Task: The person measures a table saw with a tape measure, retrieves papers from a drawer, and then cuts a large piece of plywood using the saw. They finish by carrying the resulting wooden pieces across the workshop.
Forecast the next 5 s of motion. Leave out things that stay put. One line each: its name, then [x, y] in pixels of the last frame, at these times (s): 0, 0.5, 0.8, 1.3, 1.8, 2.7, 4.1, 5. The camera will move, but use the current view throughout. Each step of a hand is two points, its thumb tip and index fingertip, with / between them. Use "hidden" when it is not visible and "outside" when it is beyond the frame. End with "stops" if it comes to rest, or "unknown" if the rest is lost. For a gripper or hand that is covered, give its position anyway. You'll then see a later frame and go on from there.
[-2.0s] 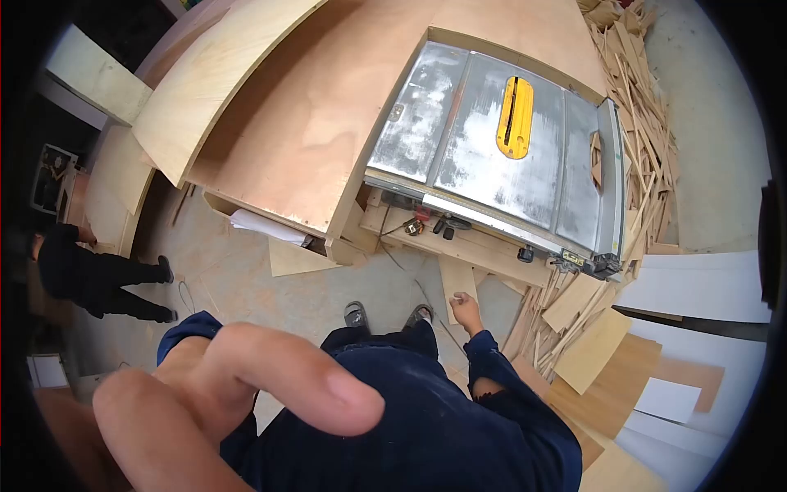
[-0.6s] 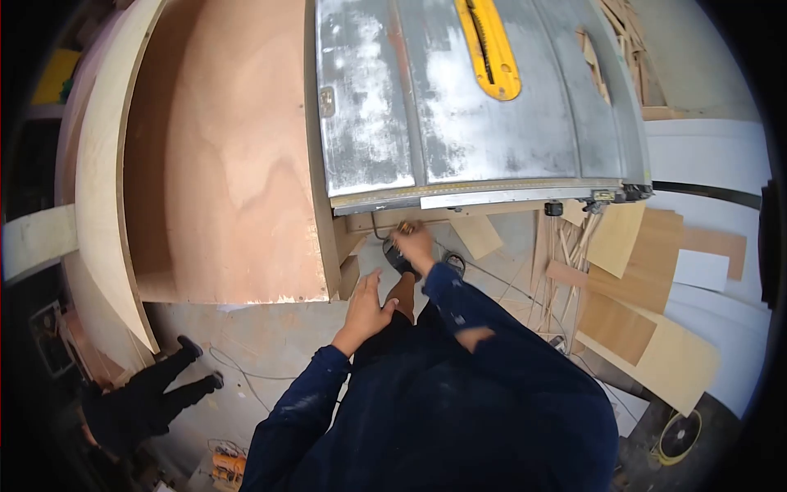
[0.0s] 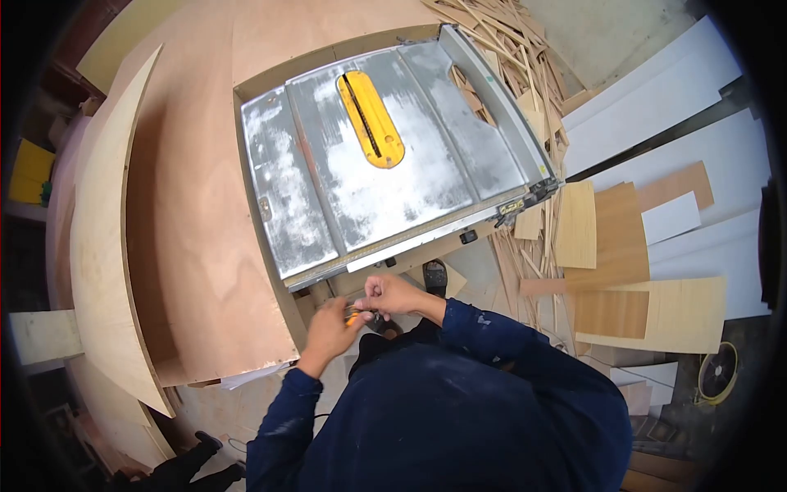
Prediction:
tape measure with yellow blade: [352, 316] [275, 257] [299, 235] [303, 226] [307, 200] [311, 198] [358, 149] [258, 199]
thin dark pencil: hidden [240, 252] hidden hidden hidden hidden [301, 161] [225, 202]
left hand: [367, 315]/[345, 305] [270, 261]/[264, 268] [293, 240]/[285, 250] [294, 231]/[285, 242] [299, 205]/[291, 214] [304, 202]/[296, 213] [351, 156]/[338, 164] [258, 198]/[247, 208]
right hand: [360, 300]/[373, 296] [488, 193]/[471, 186] [528, 206]/[517, 203] [524, 186]/[514, 180] [497, 216]/[485, 209] [468, 240]/[471, 227] [457, 195]/[461, 202] [414, 159]/[414, 137]

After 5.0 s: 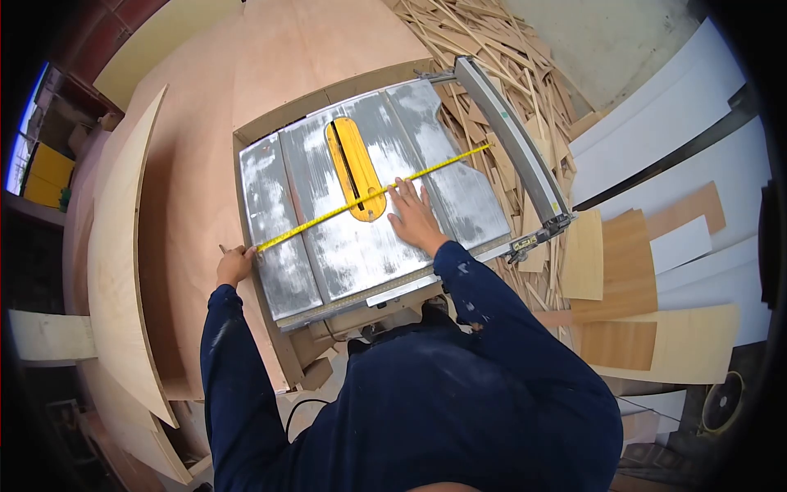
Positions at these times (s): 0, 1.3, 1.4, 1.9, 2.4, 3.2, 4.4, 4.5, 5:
tape measure with yellow blade: [248, 253] [259, 237] [259, 237] [267, 236] [272, 233] [286, 230] [302, 222] stops
thin dark pencil: [224, 250] [229, 236] [230, 236] [234, 236] [240, 234] [251, 231] [264, 220] stops
gray metal saw rip fence: [518, 135] [518, 135] [518, 135] [511, 136] [528, 135] [525, 134] [534, 129] stops
left hand: [253, 247]/[244, 254] [263, 230]/[253, 238] [264, 229]/[254, 238] [272, 228]/[262, 236] [278, 227]/[267, 235] [291, 223]/[279, 231] [308, 214]/[295, 223] stops
right hand: [393, 214]/[393, 191] [440, 289]/[442, 284] [437, 290]/[437, 286] [441, 285]/[446, 278] [438, 283]/[446, 276] [440, 282]/[445, 273] [435, 287]/[438, 280] [437, 281]/[447, 272] [442, 280]/[447, 276]

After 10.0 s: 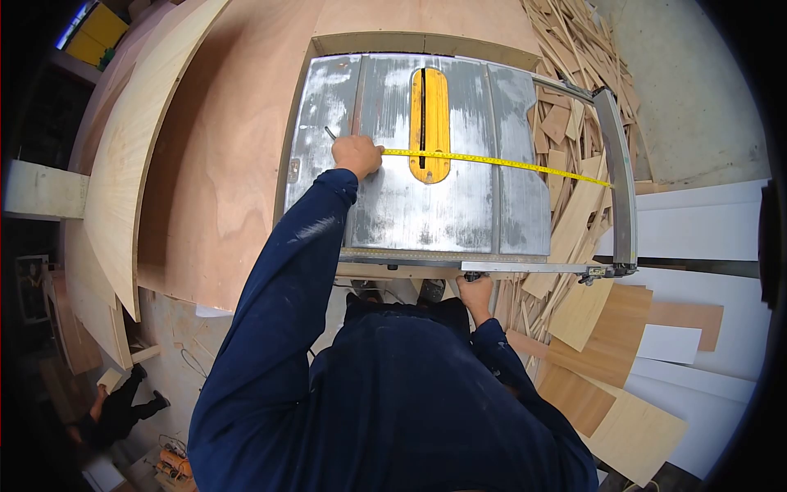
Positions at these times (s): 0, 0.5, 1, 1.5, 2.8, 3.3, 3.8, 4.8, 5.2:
tape measure with yellow blade: [374, 151] [374, 152] [338, 301] [361, 385] [375, 335] [354, 278] [346, 263] stops
thin dark pencil: [330, 134] [332, 133] [336, 264] [348, 375] hidden hidden hidden hidden hidden
left hand: [381, 149]/[364, 152] [380, 150]/[361, 153] [358, 306]/[335, 301] [376, 387]/[364, 382] [351, 430]/[342, 421] [340, 434]/[338, 429] outside [364, 464]/[368, 462] [291, 457]/[293, 456]
right hand: [462, 275]/[468, 281] [470, 278]/[469, 277] [532, 251]/[522, 237] [506, 254]/[504, 252] [378, 318]/[379, 321] [362, 261]/[368, 262] [353, 259]/[361, 246] [376, 361]/[381, 360] [289, 434]/[285, 432]

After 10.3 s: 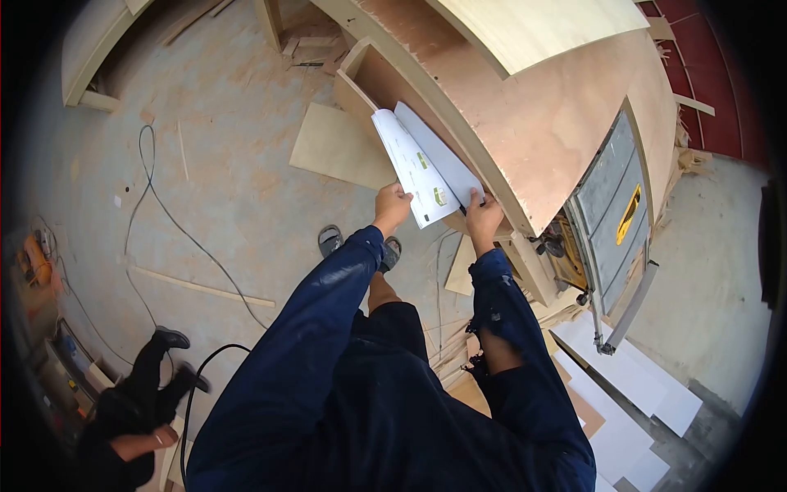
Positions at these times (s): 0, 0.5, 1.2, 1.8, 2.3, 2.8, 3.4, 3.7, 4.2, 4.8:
stack of white papers: [425, 166] [447, 178] [471, 199] [471, 199] [471, 199] [471, 199] [471, 199] [471, 199] hidden hidden
large pale plywood sheet: [547, 27] [547, 27] [547, 27] [547, 27] outside outside outside [503, 24] [435, 149] [375, 291]
left hand: [411, 193]/[410, 193] [440, 189]/[437, 193] [438, 138]/[434, 149] [418, 134]/[413, 148] outside outside outside [234, 26]/[243, 50] [177, 190]/[199, 196] [194, 329]/[208, 325]
right hand: [473, 190]/[476, 194] [458, 248]/[465, 235] [543, 222]/[545, 220] [546, 217]/[542, 211] [585, 185]/[571, 171] [548, 28]/[548, 58] [508, 135]/[512, 153] [478, 272]/[488, 266] [355, 378]/[374, 367] [331, 427]/[346, 419]

